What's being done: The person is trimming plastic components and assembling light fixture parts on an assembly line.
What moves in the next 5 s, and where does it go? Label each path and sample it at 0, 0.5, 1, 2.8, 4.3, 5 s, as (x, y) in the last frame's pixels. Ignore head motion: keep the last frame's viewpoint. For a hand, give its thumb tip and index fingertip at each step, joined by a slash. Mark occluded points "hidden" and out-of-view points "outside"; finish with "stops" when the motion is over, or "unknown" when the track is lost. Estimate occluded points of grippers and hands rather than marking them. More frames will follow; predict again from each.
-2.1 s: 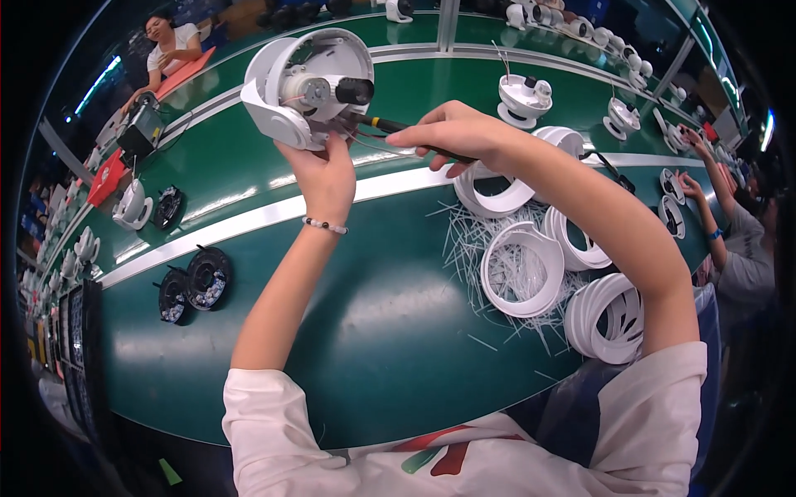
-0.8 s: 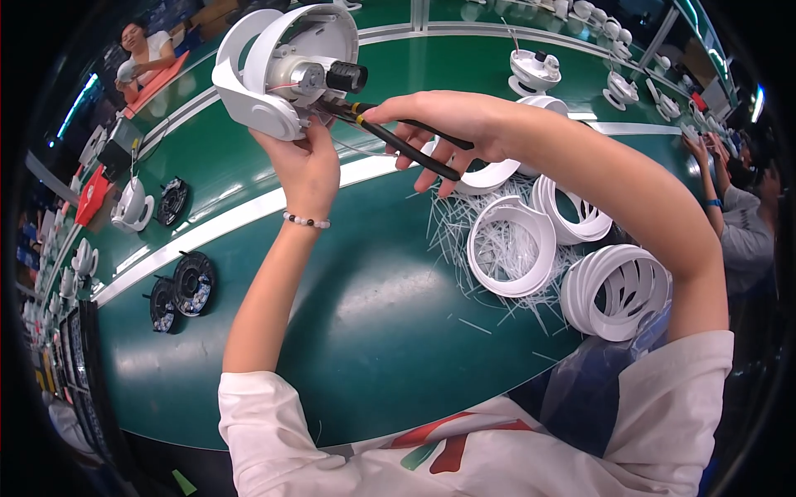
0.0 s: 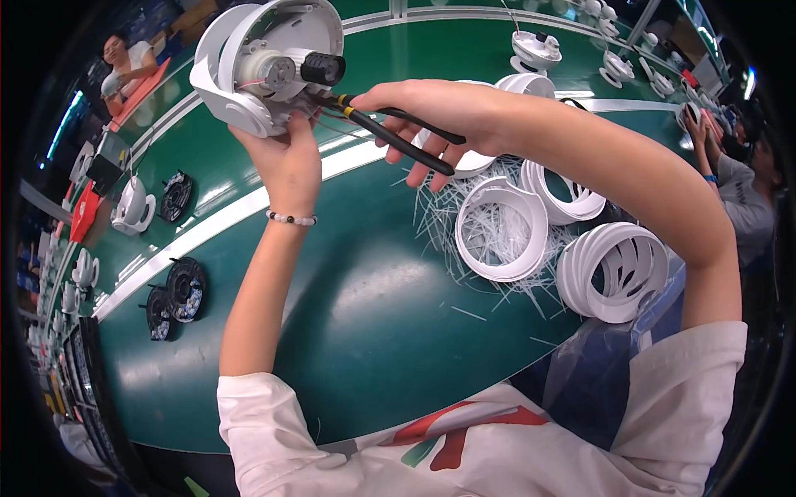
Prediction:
black and yellow cutting pliers: (367, 114) (383, 146) (426, 278) hidden (495, 229) (506, 214)
white fixture housing with motor: (269, 66) (280, 76) (283, 88) (535, 75) stops
white fixture housing with motor: (132, 207) (132, 207) (132, 207) (132, 207) (399, 102) (471, 106)
black round plate with circuit board: (177, 196) (177, 196) (177, 196) (142, 399) (158, 381) (158, 381)
left hand: (300, 108)/(243, 89) (304, 116)/(255, 98) (306, 110)/(303, 94) (165, 368)/(156, 358) (357, 156)/(304, 101) (407, 156)/(362, 75)
right hand: (355, 103)/(393, 148) (385, 144)/(405, 186) (445, 282)/(430, 313) unknown

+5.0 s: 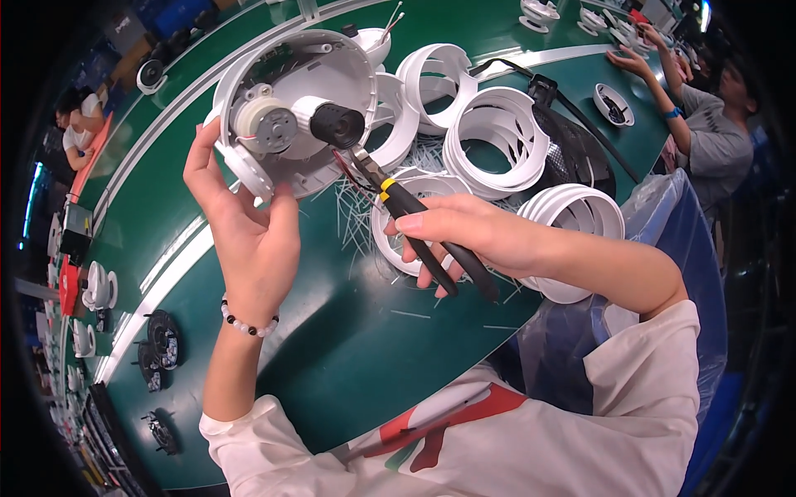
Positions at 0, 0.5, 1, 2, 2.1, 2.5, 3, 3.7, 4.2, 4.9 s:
black and yellow cutting pliers: (404, 205) (405, 213) (404, 204) (405, 206) (405, 211) (402, 236) (419, 355) (432, 343) (424, 339) (373, 261)
white fixture housing with motor: (296, 114) (290, 117) (298, 112) (315, 117) (315, 122) (285, 154) (196, 154) (318, 57) stops
white fixture housing with motor: (98, 287) (98, 287) (98, 287) (98, 287) (98, 287) (98, 287) (98, 287) (98, 287) (92, 250) (205, 169)
left hand: (282, 178)/(218, 120) (277, 180)/(219, 117) (285, 177)/(228, 108) (289, 182)/(250, 106) (285, 188)/(248, 112) (262, 212)/(213, 160) (204, 190)/(177, 169) (131, 231)/(147, 231) (136, 218)/(139, 206) (267, 205)/(219, 180)
right hand: (400, 223)/(391, 238) (400, 241)/(392, 242) (402, 236)/(395, 231) (408, 222)/(407, 245) (409, 227)/(406, 250) (414, 246)/(409, 279) (456, 387)/(427, 367) (462, 370)/(423, 350) (456, 367)/(411, 350) (389, 288)/(375, 291)

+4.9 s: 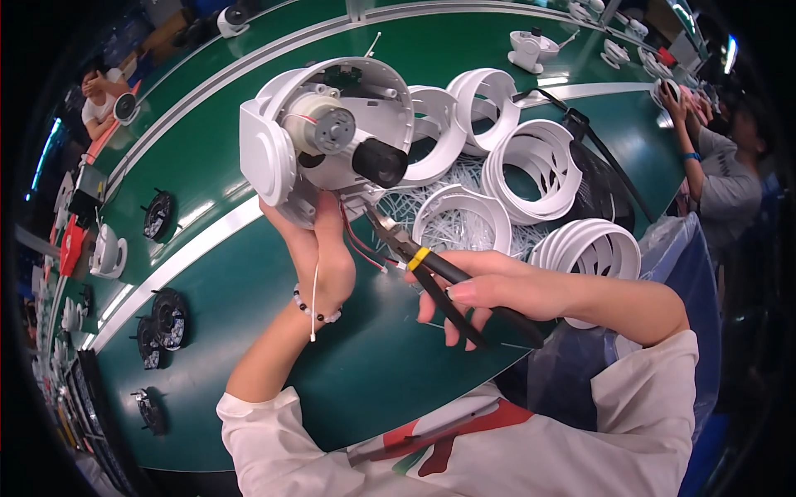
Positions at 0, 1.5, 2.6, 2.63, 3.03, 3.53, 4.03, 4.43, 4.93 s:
black and yellow cutting pliers: (427, 265) (430, 264) (465, 310) (470, 305) (456, 306) (442, 296) (458, 294) (443, 253) (442, 236)
white fixture housing with motor: (326, 137) (342, 125) (202, 127) stops
white fixture housing with motor: (107, 252) (107, 252) (107, 252) (107, 252) (107, 252) (107, 252) (149, 169) (292, 127) (356, 159)
black round plate with circuit board: (158, 215) (158, 215) (207, 193) (203, 195) (102, 332) (120, 375) stops
left hand: (319, 195)/(271, 162) (326, 189)/(272, 160) (220, 209)/(209, 201) (222, 209)/(211, 202) (120, 328)/(112, 330) (144, 199)/(156, 216) (186, 186)/(190, 172) (299, 192)/(301, 171) (359, 213)/(342, 175)
right hand: (444, 291)/(420, 294) (445, 291)/(416, 290) (509, 328)/(462, 314) (516, 324)/(468, 311) (509, 323)/(459, 311) (517, 321)/(463, 310) (502, 321)/(446, 319) (468, 311)/(448, 243) (455, 276)/(450, 233)

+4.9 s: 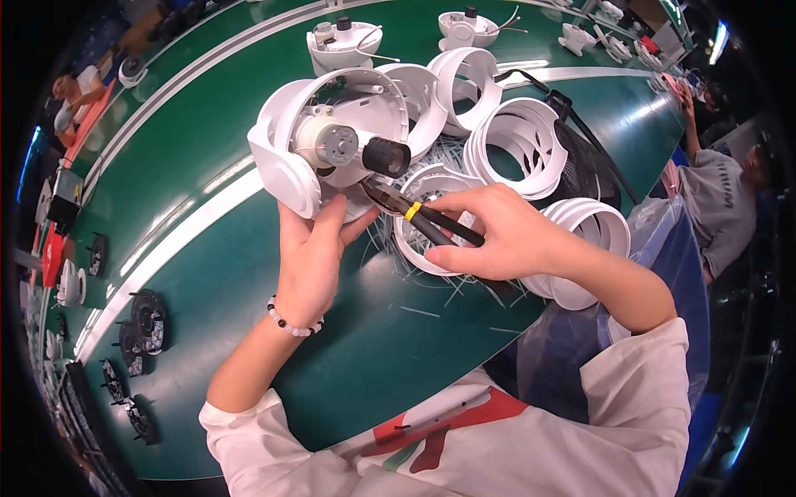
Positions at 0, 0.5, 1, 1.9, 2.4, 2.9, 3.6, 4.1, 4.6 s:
black and yellow cutting pliers: (423, 217) (414, 235) hidden hidden (322, 346) stops
white fixture housing with motor: (330, 142) (295, 137) (226, 102) (330, 41) stops
stack of white plastic rings: hidden hidden hidden hidden (545, 322) (546, 301) (546, 208) (427, 200) (421, 199)
left hand: (337, 196)/(319, 157) (302, 185)/(290, 154) (212, 99)/(229, 88) (224, 168)/(234, 151) (226, 175)/(224, 161) (229, 182)/(226, 167) (260, 189)/(249, 163) (413, 282)/(455, 220) (388, 252)/(373, 232)
right hand: (437, 259)/(431, 214) (435, 276)/(416, 245) (429, 360)/(413, 319) (502, 360)/(511, 345) (538, 360)/(542, 336) (533, 369)/(536, 353) (619, 216)/(595, 172) (485, 187)/(457, 177) (445, 205)/(456, 175)

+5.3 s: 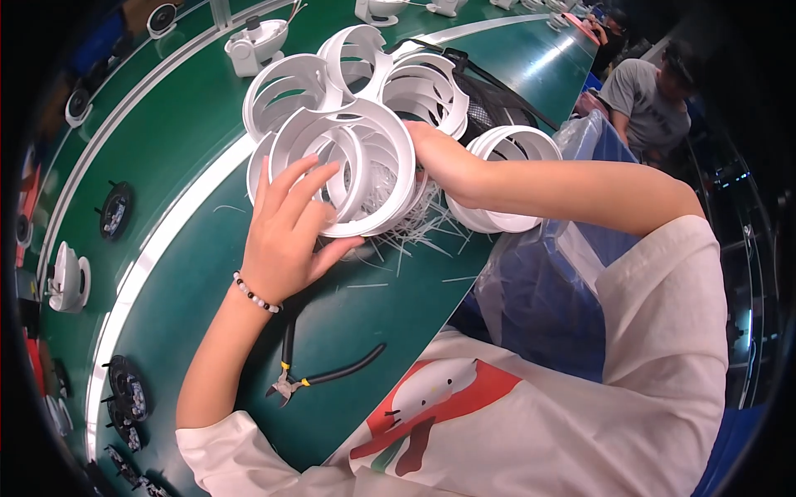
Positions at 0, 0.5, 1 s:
stack of white plastic rings: (336, 171) (339, 196) (347, 184)
left hand: (351, 241)/(322, 219) (249, 174)/(242, 141) (256, 190)/(265, 172)
right hand: (397, 126)/(387, 129) (363, 177)/(406, 123) (382, 141)/(370, 137)

